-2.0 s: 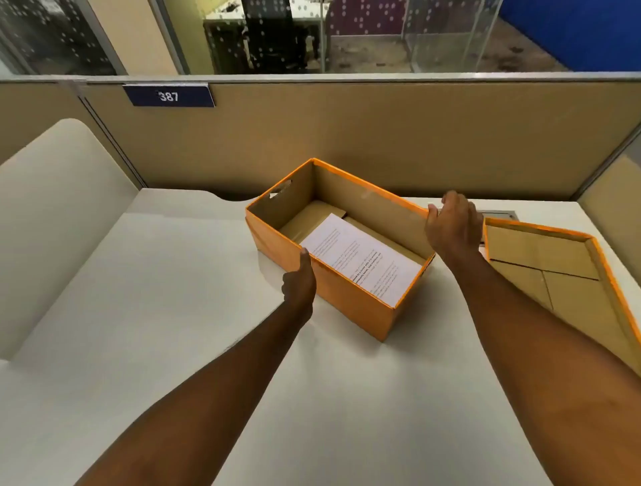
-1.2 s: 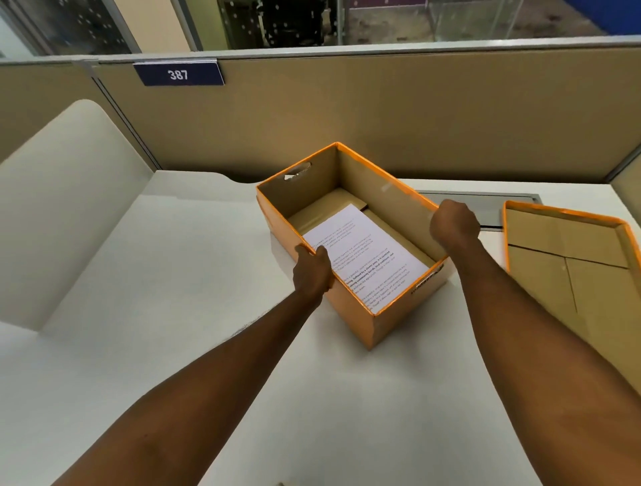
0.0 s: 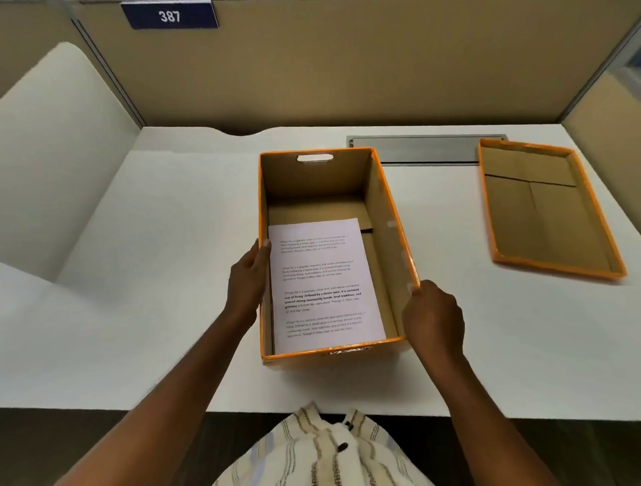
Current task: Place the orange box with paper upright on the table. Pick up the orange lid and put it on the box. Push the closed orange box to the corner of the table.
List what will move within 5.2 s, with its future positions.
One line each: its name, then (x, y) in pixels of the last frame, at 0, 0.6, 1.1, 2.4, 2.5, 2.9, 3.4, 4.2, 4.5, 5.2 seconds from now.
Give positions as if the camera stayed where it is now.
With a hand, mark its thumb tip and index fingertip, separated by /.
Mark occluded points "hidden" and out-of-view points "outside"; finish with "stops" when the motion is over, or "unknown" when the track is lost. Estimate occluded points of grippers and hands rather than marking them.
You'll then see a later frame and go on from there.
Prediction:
orange cardboard box with paper: (330, 256) (321, 260) (323, 356) stops
orange box lid: (546, 207) (546, 207) (546, 207) (505, 223) (503, 222) (508, 192) (480, 152) (359, 196) (341, 222) (334, 236)
left hand: (265, 240)/(270, 236) (258, 242)/(251, 244) (433, 213)/(423, 222) (494, 223)/(489, 226) (491, 225)/(486, 229) (563, 159)/(531, 182) (629, 92)/(580, 122) (274, 186)/(280, 176) (262, 217)/(264, 210) (264, 234)/(264, 226)
right hand: (420, 290)/(418, 298) (402, 291)/(410, 297) (471, 248)/(482, 254) (611, 242)/(614, 250) (617, 237)/(615, 244) outside (585, 183)/(601, 169) (434, 219)/(453, 215) (402, 255)/(421, 246) (384, 264)/(408, 255)

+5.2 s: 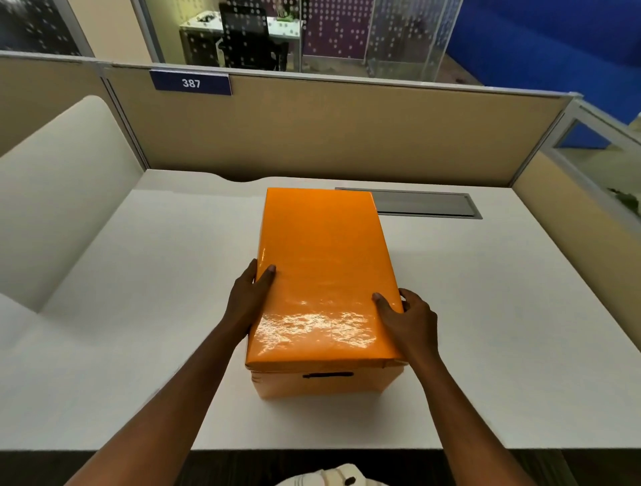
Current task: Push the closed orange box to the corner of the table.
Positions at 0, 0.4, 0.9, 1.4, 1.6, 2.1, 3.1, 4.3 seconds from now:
orange cardboard box with paper: (327, 381) (327, 381) (327, 381) (327, 381) (327, 381) (327, 381) (327, 381) (305, 360)
orange box lid: (324, 275) (323, 282) (322, 285) (322, 287) (323, 286) (327, 285) (326, 281) (311, 270)
left hand: (271, 264)/(269, 258) (272, 271)/(269, 267) (267, 276)/(255, 270) (268, 281)/(259, 274) (268, 277)/(246, 263) (281, 228)/(268, 218) (274, 228)/(263, 231) (238, 284)/(238, 269)
right hand: (377, 293)/(396, 288) (376, 297)/(393, 293) (377, 302)/(390, 297) (381, 303)/(389, 297) (378, 301)/(398, 292) (355, 240)/(374, 222) (357, 239)/(374, 229) (368, 274)/(372, 260)

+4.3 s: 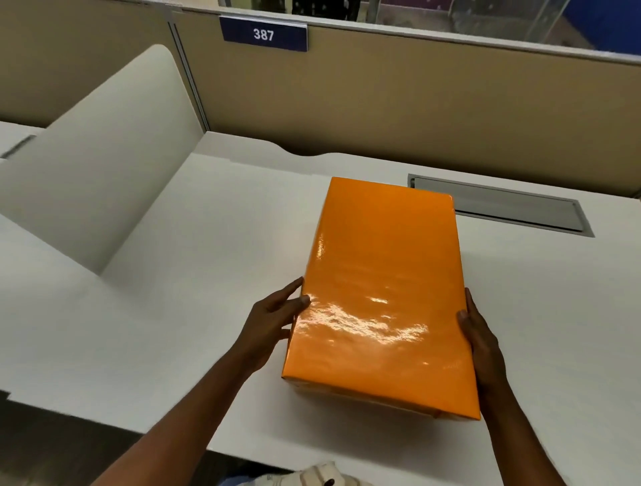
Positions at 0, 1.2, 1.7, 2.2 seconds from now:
orange cardboard box with paper: (369, 401) (196, 216) (188, 210) (187, 204)
orange box lid: (386, 289) (203, 135) (196, 131) (192, 127)
left hand: (300, 294)/(300, 272) (136, 133)/(143, 132) (146, 137)/(143, 127) (161, 140)/(158, 135)
right hand: (460, 309)/(462, 286) (256, 147)/(268, 144) (244, 145)/(262, 144) (240, 137)/(251, 132)

